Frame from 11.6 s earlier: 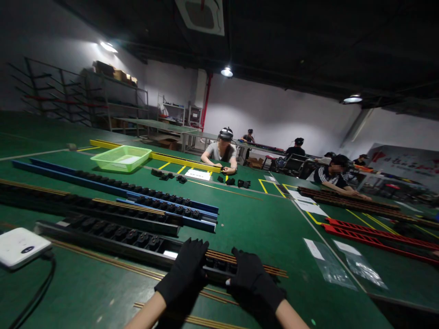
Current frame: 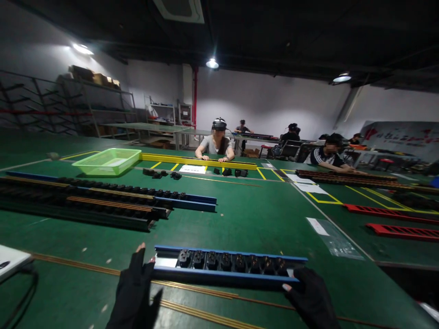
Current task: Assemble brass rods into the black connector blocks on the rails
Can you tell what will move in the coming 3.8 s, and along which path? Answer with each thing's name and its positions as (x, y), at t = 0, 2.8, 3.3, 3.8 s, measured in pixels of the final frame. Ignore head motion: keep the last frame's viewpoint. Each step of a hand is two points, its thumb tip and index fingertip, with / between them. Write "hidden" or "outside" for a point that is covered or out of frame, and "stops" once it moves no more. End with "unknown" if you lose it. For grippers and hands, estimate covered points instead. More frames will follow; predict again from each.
short blue rail with connector blocks: (228, 267) (219, 266) stops

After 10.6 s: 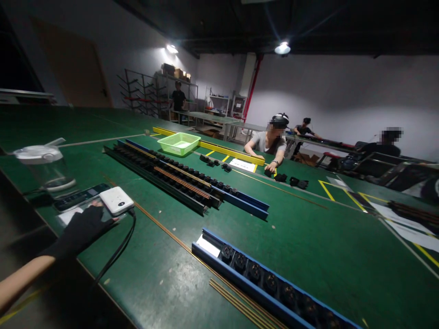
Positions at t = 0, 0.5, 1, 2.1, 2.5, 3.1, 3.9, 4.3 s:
short brass rod: (240, 309) (240, 309) (240, 309) (271, 326) (273, 298) (274, 273) (273, 271) (268, 267)

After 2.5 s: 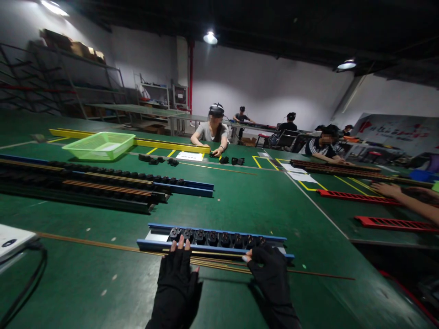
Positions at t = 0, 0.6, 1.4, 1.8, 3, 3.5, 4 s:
short brass rod: (218, 250) (219, 234) (218, 233) (215, 232) (218, 235) stops
left hand: (194, 268)/(193, 245) (199, 249)/(197, 228) (196, 245)/(195, 226) (197, 245)/(197, 227) (174, 246)/(166, 229) (172, 243)/(165, 226) (209, 248)/(210, 226)
right hand: (248, 255)/(248, 256) (245, 237)/(247, 239) (240, 235)/(243, 237) (241, 232)/(242, 232) (275, 248)/(275, 236) (273, 250)/(271, 239) (244, 244)/(243, 228)

